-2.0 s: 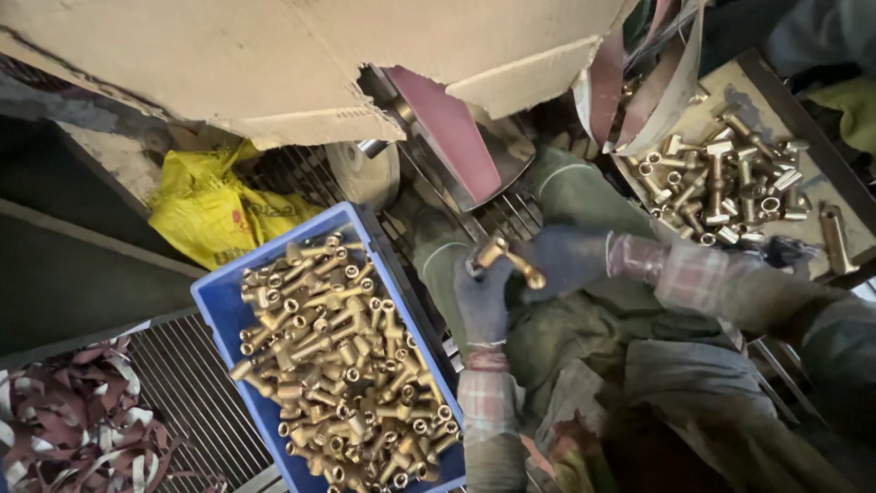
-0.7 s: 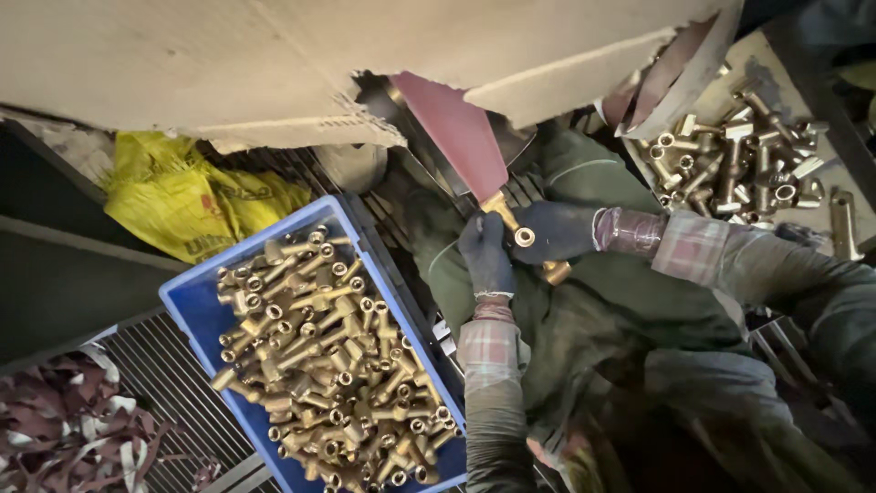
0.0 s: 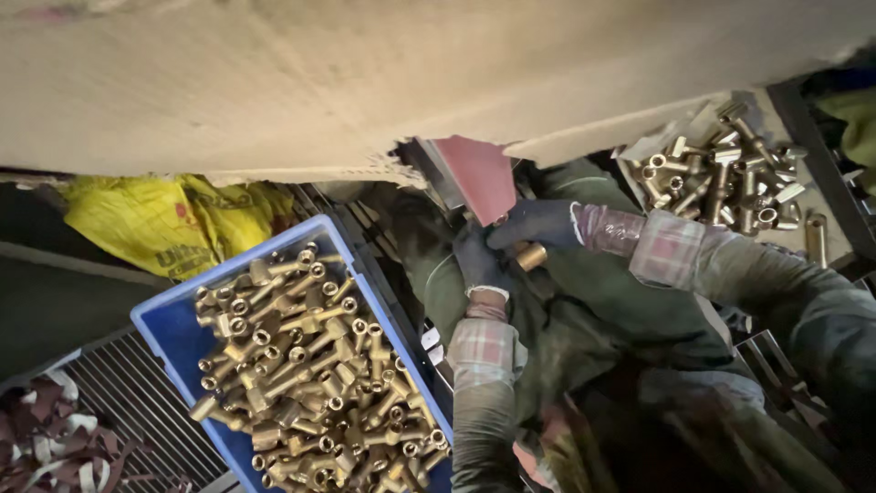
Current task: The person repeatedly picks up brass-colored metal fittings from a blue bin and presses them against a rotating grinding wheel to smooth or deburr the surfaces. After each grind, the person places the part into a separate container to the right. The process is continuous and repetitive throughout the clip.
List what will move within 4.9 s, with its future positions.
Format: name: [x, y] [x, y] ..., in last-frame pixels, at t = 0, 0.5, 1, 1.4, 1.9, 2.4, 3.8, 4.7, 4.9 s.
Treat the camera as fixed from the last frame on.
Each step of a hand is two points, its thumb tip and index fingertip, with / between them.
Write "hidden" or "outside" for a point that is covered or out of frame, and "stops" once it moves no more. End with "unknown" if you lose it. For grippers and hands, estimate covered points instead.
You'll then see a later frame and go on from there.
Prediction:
brass fitting with T-shaped ends: [516, 234] [525, 257] [517, 239] [533, 276] [577, 368] [531, 344] hidden [583, 262] [581, 270]
left hand: [481, 223]/[491, 221] [498, 238]/[500, 249] [498, 215]/[505, 206] [499, 268]/[499, 265] [515, 362]/[509, 332] [569, 374]/[538, 343] [504, 217]/[507, 219] [523, 318]/[538, 332] [518, 307]/[536, 322]
right hand: [495, 242]/[494, 250] [513, 281]/[519, 259] [495, 244]/[501, 249] [528, 310]/[526, 285] [591, 408]/[592, 386] [560, 361]/[538, 340] [513, 184]/[504, 160] [584, 261]/[562, 261] [598, 296]/[559, 293]

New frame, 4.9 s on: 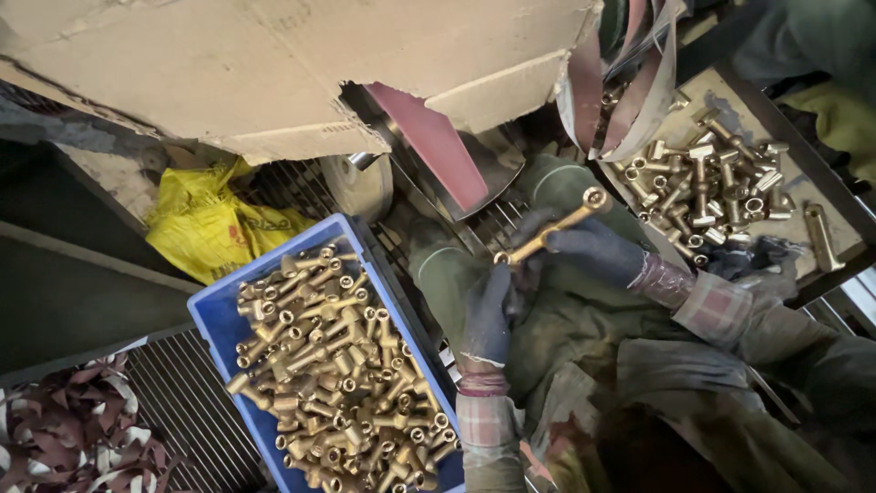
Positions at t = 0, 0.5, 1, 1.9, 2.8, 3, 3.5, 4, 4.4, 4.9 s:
brass fitting with T-shaped ends: [547, 230] [520, 176] [530, 187] [552, 210] [506, 240] [507, 239] [506, 248] stops
left hand: [500, 269]/[519, 285] [494, 217]/[503, 213] [494, 206]/[501, 212] [531, 263]/[506, 239] [484, 223]/[490, 221] [488, 222]/[491, 225] [485, 233]/[488, 234] [480, 220]/[490, 221] [484, 228]/[488, 221] [486, 228]/[493, 231]
right hand: [556, 244]/[528, 248] [510, 189]/[513, 195] [495, 172]/[492, 163] [538, 227]/[525, 209] [500, 258]/[503, 251] [507, 255]/[515, 250] [504, 272]/[507, 261] [495, 242]/[496, 238] [503, 258]/[505, 251] [504, 260]/[516, 256]

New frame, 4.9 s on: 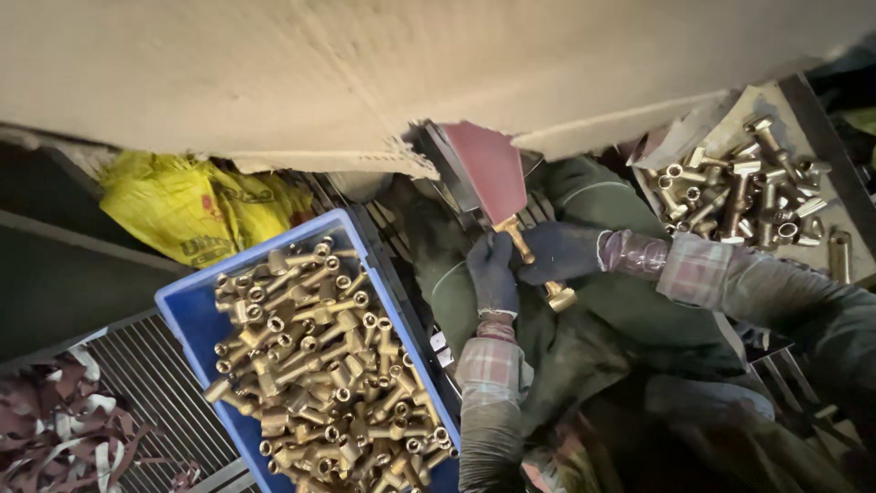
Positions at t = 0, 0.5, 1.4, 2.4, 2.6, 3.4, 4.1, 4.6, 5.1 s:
brass fitting with T-shaped ends: [530, 259] [530, 252] [529, 244] [532, 246] [542, 258] [565, 319] [532, 249] stops
left hand: [504, 234]/[511, 238] [503, 228]/[511, 226] [516, 235]/[514, 218] [503, 219]/[506, 214] [517, 237]/[519, 239] [549, 314]/[538, 285] [506, 227]/[515, 227] stops
right hand: [525, 277]/[536, 272] [522, 275]/[532, 266] [513, 251]/[511, 248] [510, 244]/[506, 243] [535, 281]/[538, 269] [553, 350]/[558, 314] [521, 270]/[524, 269] [526, 275]/[525, 267] [520, 277]/[521, 275]

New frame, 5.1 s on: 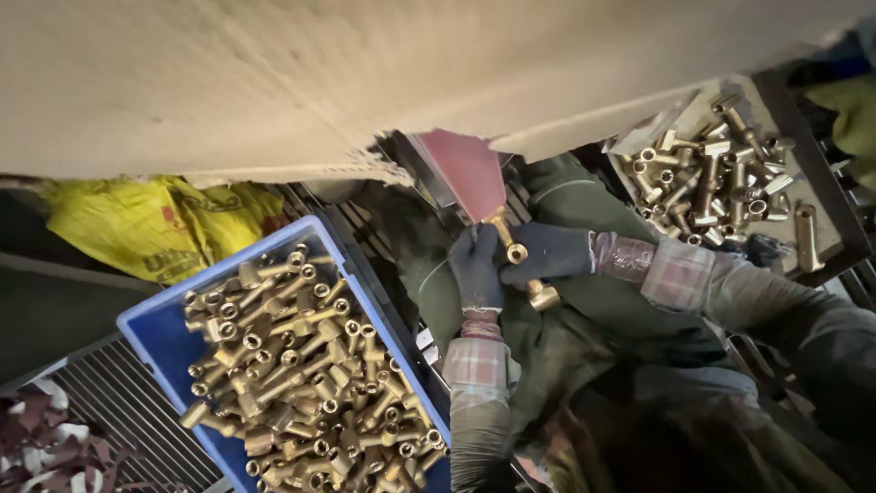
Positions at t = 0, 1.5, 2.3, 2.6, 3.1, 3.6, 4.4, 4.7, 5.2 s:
brass fitting with T-shaped ends: [517, 255] [520, 261] [511, 244] [563, 316] [527, 321] [546, 195] [518, 170] [520, 171] [573, 242]
left hand: [490, 228]/[495, 229] [491, 236]/[496, 231] [481, 226]/[487, 221] [510, 322]/[504, 301] [562, 355]/[525, 317] [512, 245]/[514, 234] [502, 215]/[507, 218] [502, 211]/[511, 222] [532, 284]/[515, 260]
right hand: [506, 279]/[507, 276] [511, 283]/[517, 270] [501, 267]/[507, 262] [569, 347]/[554, 324] [555, 348]/[525, 340] [530, 213]/[524, 217] [506, 183]/[495, 158] [502, 178]/[495, 163] [579, 235]/[547, 245]

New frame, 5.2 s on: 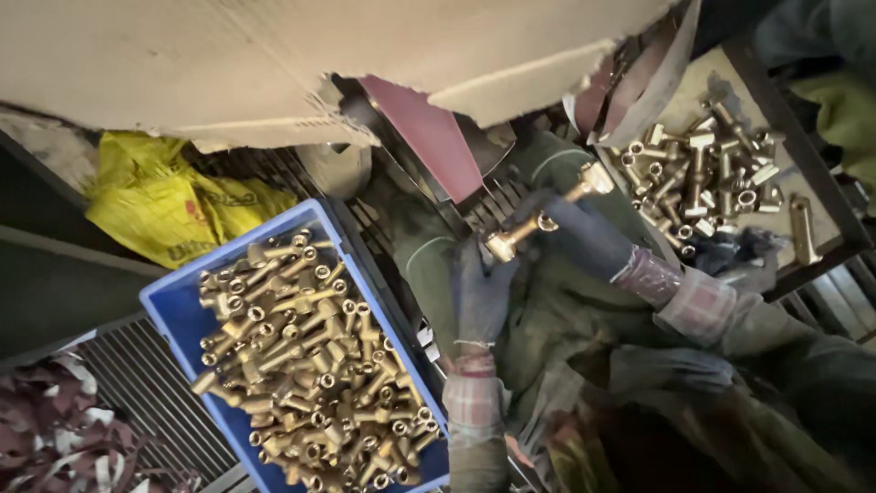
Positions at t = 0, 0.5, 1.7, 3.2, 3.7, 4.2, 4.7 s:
brass fitting with T-shaped ends: [546, 216] [535, 213] [513, 163] hidden hidden hidden hidden
left hand: [510, 257]/[496, 236] [501, 261]/[494, 240] [481, 195]/[491, 208] [448, 325]/[461, 310] [334, 430]/[327, 415] [398, 369]/[378, 376] [500, 408]/[496, 381]
right hand: [549, 207]/[522, 220] [522, 232]/[514, 231] [493, 170]/[493, 175] [672, 201]/[670, 188] [564, 240]/[562, 227] [589, 228]/[590, 222] [527, 393]/[487, 360]

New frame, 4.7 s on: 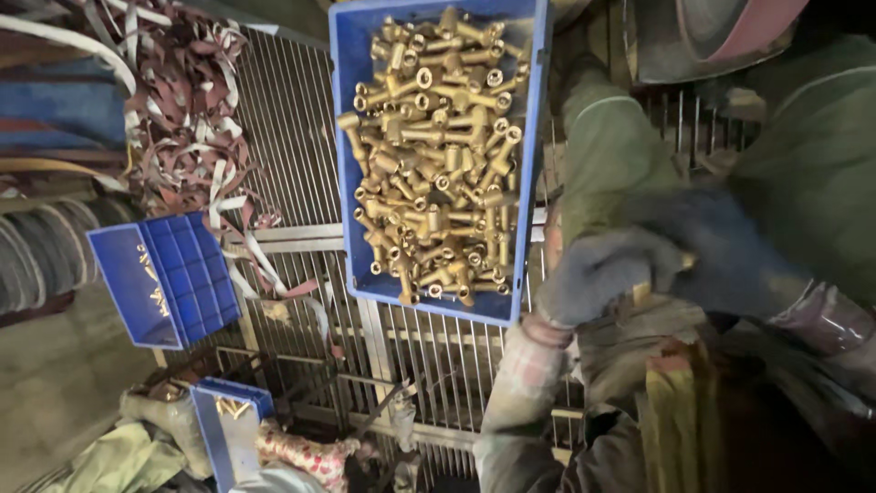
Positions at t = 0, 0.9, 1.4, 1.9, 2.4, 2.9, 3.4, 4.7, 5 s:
brass fitting with T-shaped ends: [657, 278] [721, 218] [735, 133] [713, 132] [728, 129] [721, 114] [728, 126] [717, 128] [720, 124]
left hand: [644, 263]/[655, 239] [641, 187]/[635, 161] [724, 99]/[729, 97] [711, 90]/[706, 107] [721, 90]/[724, 97] [718, 79]/[728, 83] [721, 91]/[706, 101] [704, 88]/[702, 100] [706, 84]/[712, 90]
right hand: [657, 279]/[645, 222] [696, 236]/[688, 210] [703, 152]/[709, 132] [697, 147]/[702, 149] [709, 135]/[710, 134] [709, 105]/[699, 105] [707, 146]/[708, 138] [704, 130]/[700, 134] [701, 123]/[696, 132]

